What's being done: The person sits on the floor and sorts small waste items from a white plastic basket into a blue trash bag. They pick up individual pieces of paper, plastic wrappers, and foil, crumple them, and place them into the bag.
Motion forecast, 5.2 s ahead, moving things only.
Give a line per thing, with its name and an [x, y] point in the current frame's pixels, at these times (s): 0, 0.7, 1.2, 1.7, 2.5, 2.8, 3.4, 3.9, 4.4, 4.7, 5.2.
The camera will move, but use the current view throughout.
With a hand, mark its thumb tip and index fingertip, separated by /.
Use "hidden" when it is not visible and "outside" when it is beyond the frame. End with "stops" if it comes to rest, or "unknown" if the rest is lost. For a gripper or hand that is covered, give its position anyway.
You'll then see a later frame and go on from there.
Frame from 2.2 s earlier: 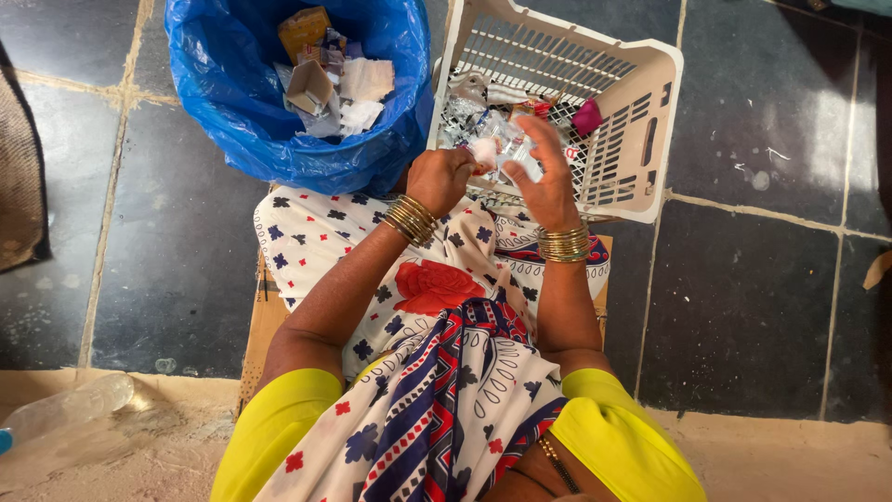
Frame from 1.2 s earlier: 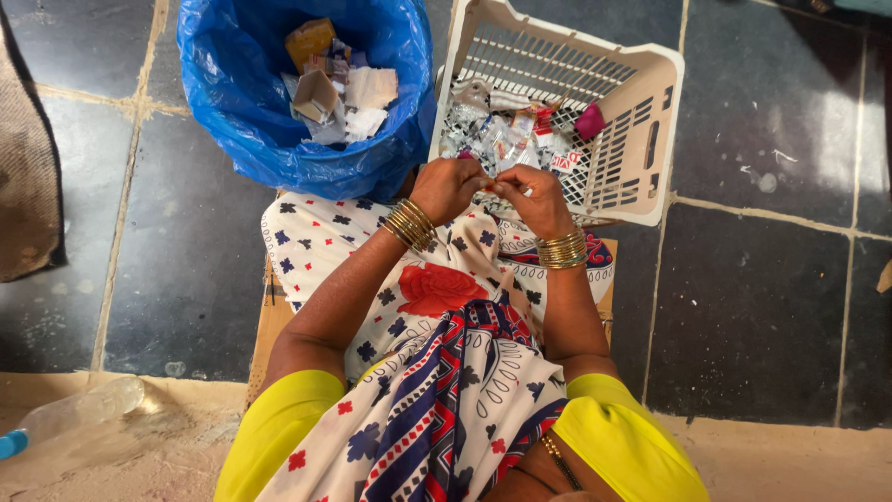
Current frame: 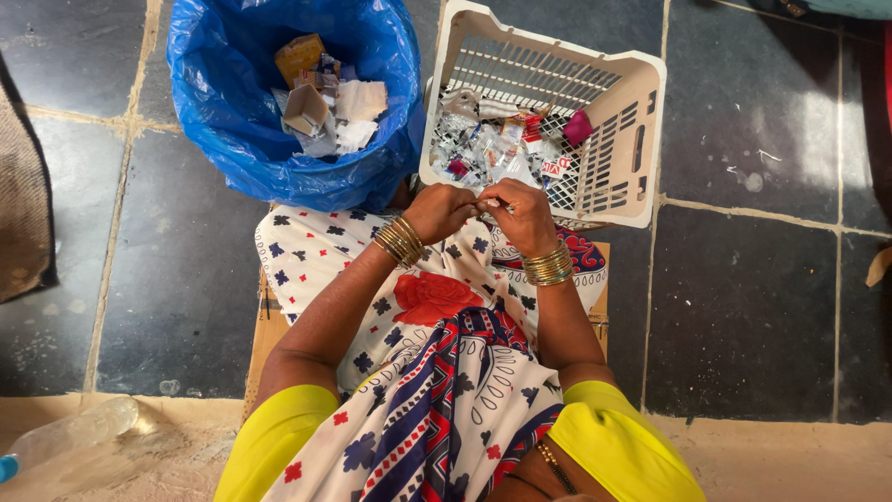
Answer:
small red and yellow wrapper: [482, 205] [476, 204] [461, 208] [311, 74] hidden hidden hidden hidden hidden hidden hidden
printed white paper slip: [500, 110] [500, 110] [500, 110] [500, 110] [500, 110] [500, 110] [517, 93] [582, 152] [562, 164] [491, 183] [495, 182]
left hand: [479, 211]/[474, 209] [458, 211]/[450, 219] [445, 209]/[455, 209] [346, 119]/[312, 85] [367, 112]/[348, 141] [365, 113]/[348, 144] [367, 106]/[351, 141] [386, 145]/[366, 141] [392, 138]/[375, 135] [490, 193]/[476, 136] [481, 174]/[475, 174]
right hand: [480, 205]/[482, 197] [498, 197]/[503, 192] [519, 189]/[516, 186] [562, 141]/[558, 138] [504, 119]/[505, 102] [511, 127]/[507, 105] [526, 107]/[531, 102] [587, 162]/[594, 149] [567, 166]/[570, 157] [504, 182]/[500, 173] [498, 186]/[498, 183]

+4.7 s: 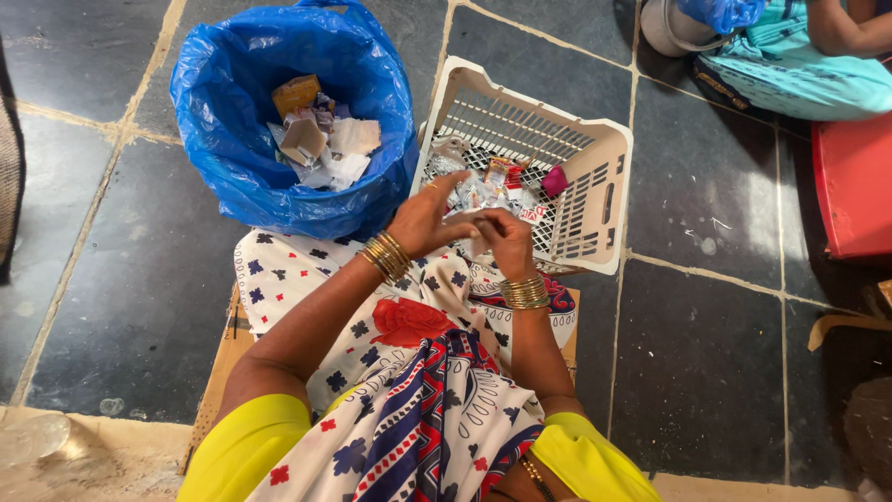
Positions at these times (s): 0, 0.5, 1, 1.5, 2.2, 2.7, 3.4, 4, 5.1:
printed white paper slip: [471, 223] [474, 223] [471, 240] [471, 239] [481, 219] [465, 214] [460, 215] [479, 220] [457, 238]
left hand: [471, 231]/[459, 180] [462, 214]/[457, 214] [455, 242]/[452, 230] [458, 247]/[452, 248] [440, 188]/[436, 197] [457, 208]/[450, 218] [450, 210]/[447, 223] [440, 209]/[446, 215] [452, 236]/[439, 242]
right hand: [482, 224]/[479, 216] [476, 226]/[477, 224] [488, 234]/[487, 228] [487, 236]/[486, 230] [510, 209]/[512, 204] [513, 208]/[501, 215] [526, 202]/[508, 216] [489, 218]/[486, 227] [466, 221]/[466, 218]

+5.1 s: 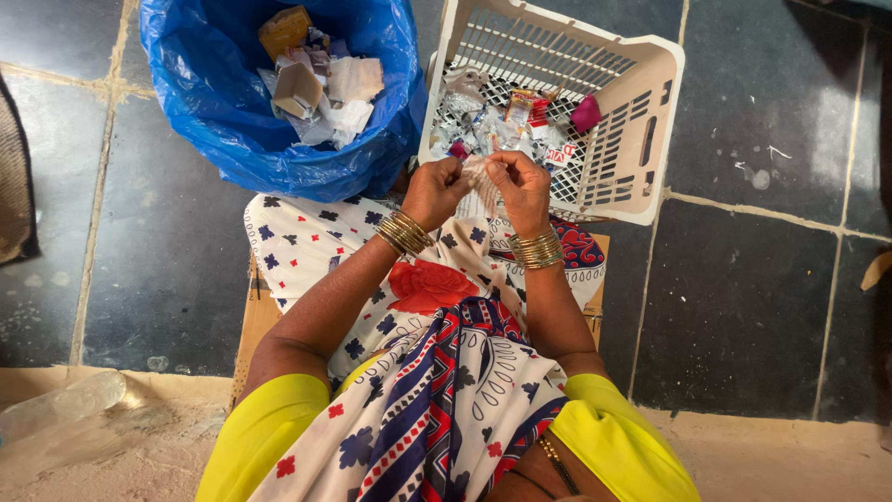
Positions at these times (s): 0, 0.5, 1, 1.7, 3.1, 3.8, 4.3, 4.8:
printed white paper slip: [479, 181] [480, 197] [482, 202] [485, 162] [484, 170] [363, 83] [351, 74] [351, 74]
left hand: [473, 180]/[459, 187] [476, 172]/[474, 172] [475, 173]/[465, 171] [469, 172]/[464, 177] [470, 172]/[468, 171] [357, 97]/[352, 111] [342, 99]/[305, 73] [348, 101]/[319, 90]
right hand: [490, 163]/[489, 159] [493, 174]/[500, 173] [493, 175]/[505, 175] [478, 177]/[477, 172] [478, 181]/[481, 170] [581, 153]/[578, 154] [525, 107]/[521, 107] [484, 103]/[470, 87]

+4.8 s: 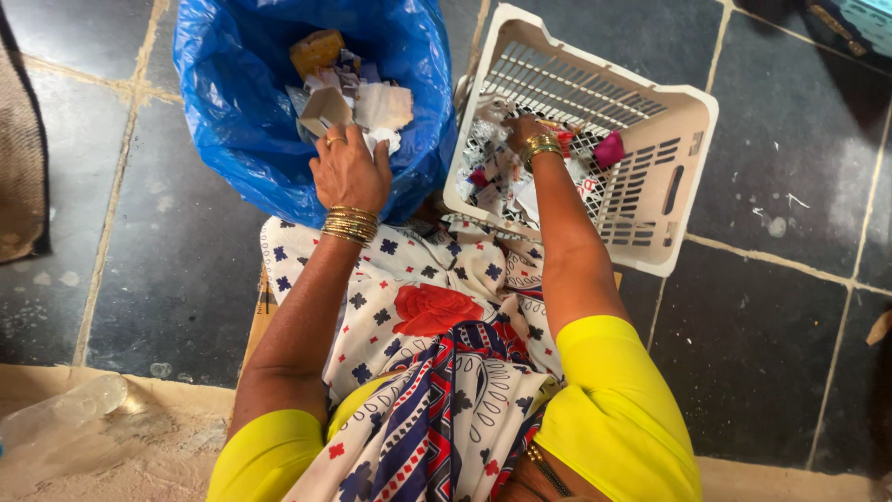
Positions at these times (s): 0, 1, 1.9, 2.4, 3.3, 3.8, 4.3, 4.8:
piece of clear bubble wrap: hidden [483, 131] [530, 135] [566, 168] [511, 252] [506, 253] [518, 221] [521, 236]
folded cardboard piece: [325, 110] [325, 110] [325, 110] [327, 117] [341, 152] stops
left hand: [384, 145]/[356, 133] [387, 142]/[364, 139] [384, 138]/[362, 138] [377, 145]/[359, 124] [509, 226]/[491, 232] [507, 221]/[496, 242] [497, 218]/[487, 233] [515, 245]/[496, 255]
right hand: [513, 139]/[499, 122] [502, 138]/[484, 114] [544, 130]/[547, 114] [570, 196]/[578, 187] [524, 226]/[518, 219] [529, 218]/[519, 234] [522, 231]/[512, 243] [531, 247]/[540, 218]

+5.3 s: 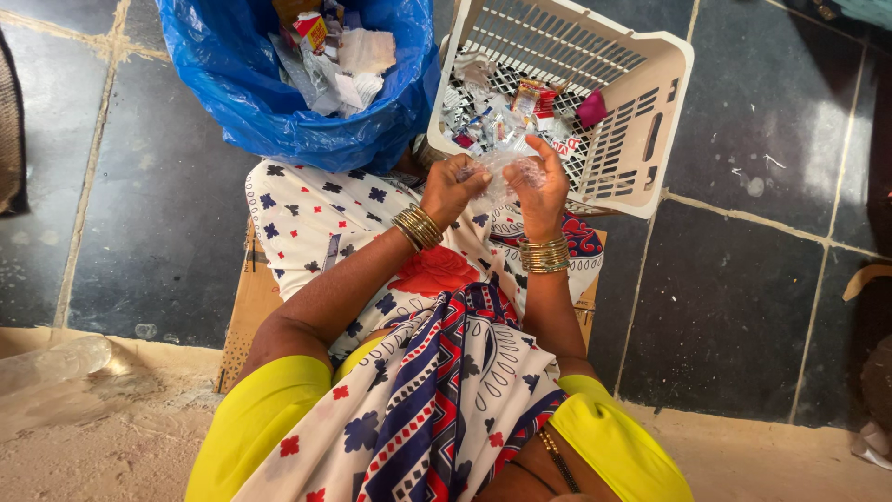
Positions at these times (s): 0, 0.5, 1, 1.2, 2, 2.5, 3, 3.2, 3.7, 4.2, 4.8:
piece of clear bubble wrap: [502, 170] [487, 171] [491, 167] [489, 180] [493, 189] [501, 176] [481, 183] [478, 188] [483, 191] [488, 172] [487, 183]
left hand: [490, 176]/[486, 177] [468, 145]/[470, 163] [463, 135]/[448, 164] [474, 144]/[454, 165] [488, 174]/[473, 180] [480, 169]/[474, 182] [474, 176]/[456, 184] [469, 179]/[466, 180] [455, 190]/[474, 173] [478, 175]/[473, 176] [480, 177]/[478, 175]
right hand: [509, 172]/[527, 147] [515, 161]/[505, 173] [533, 161]/[512, 184] [547, 161]/[526, 144] [498, 164]/[498, 165] [574, 151]/[555, 164] [492, 183]/[485, 182] [492, 189]/[486, 188] [501, 204]/[497, 175] [485, 185]/[487, 175] [495, 178]/[493, 176]

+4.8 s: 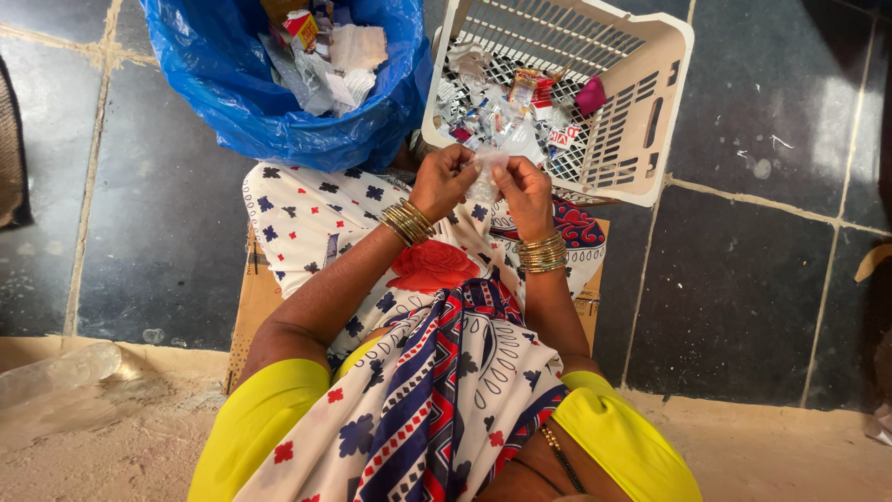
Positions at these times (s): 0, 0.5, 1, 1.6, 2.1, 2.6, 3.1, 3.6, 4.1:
piece of clear bubble wrap: [486, 173] [488, 178] [466, 205] [461, 216] [465, 218] [458, 203] [459, 202] [459, 199] [465, 216]
left hand: [479, 167]/[477, 166] [470, 167]/[485, 166] [467, 211]/[462, 208] [454, 217]/[453, 224] [459, 220]/[449, 226] [455, 199]/[457, 199] [458, 205]/[449, 205] [464, 209]/[451, 205] [461, 222]/[454, 218]
right hand: [495, 168]/[492, 166] [508, 168]/[500, 166] [477, 207]/[473, 200] [467, 218]/[466, 212] [469, 217]/[465, 214] [461, 213]/[459, 208] [462, 210]/[468, 220] [468, 205]/[467, 203] [468, 211]/[471, 211]

